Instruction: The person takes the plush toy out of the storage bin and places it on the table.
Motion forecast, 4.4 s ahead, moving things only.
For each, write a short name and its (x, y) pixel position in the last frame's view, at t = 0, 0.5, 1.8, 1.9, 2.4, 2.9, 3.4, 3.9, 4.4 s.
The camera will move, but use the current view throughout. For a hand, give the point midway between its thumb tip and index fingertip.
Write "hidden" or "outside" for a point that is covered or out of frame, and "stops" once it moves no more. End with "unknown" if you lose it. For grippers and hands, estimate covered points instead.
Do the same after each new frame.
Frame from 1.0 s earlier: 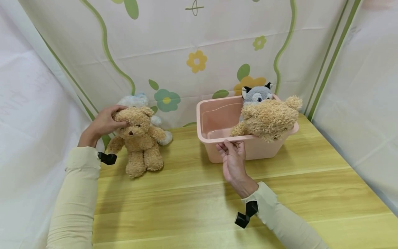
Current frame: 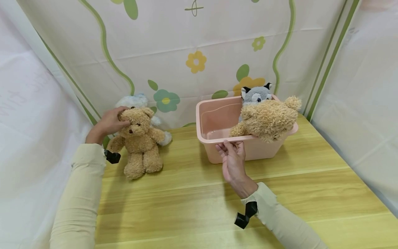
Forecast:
tan teddy bear: (140, 141) (139, 143) (140, 142) (140, 142) (145, 140) (149, 149) stops
left hand: (129, 114) (128, 114) (131, 112) (132, 112) (136, 114) (141, 106) (167, 93) (200, 88) (229, 90)

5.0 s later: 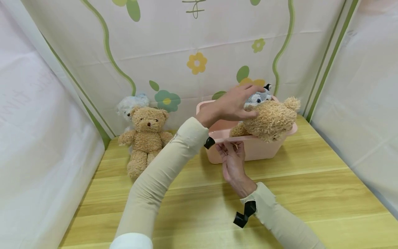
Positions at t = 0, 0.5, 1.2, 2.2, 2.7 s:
left hand: (264, 102) (275, 110) (279, 117) (276, 112) (271, 100)

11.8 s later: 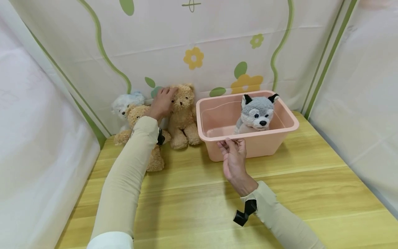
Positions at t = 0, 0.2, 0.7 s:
left hand: (175, 95) (174, 98) (185, 89)

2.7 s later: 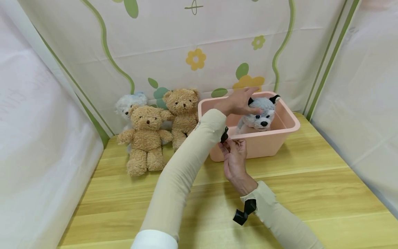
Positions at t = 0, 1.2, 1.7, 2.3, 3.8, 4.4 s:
gray and white husky plush: (257, 120) (258, 121) (259, 122) (257, 122) (249, 122) (245, 117)
left hand: (263, 99) (262, 107) (263, 108) (260, 109) (253, 107) (248, 98)

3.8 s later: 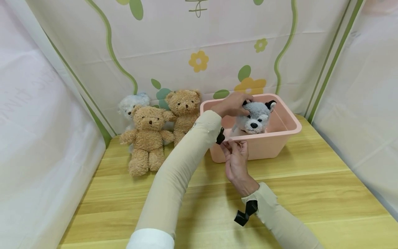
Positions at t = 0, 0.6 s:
left hand: (255, 108) (250, 100)

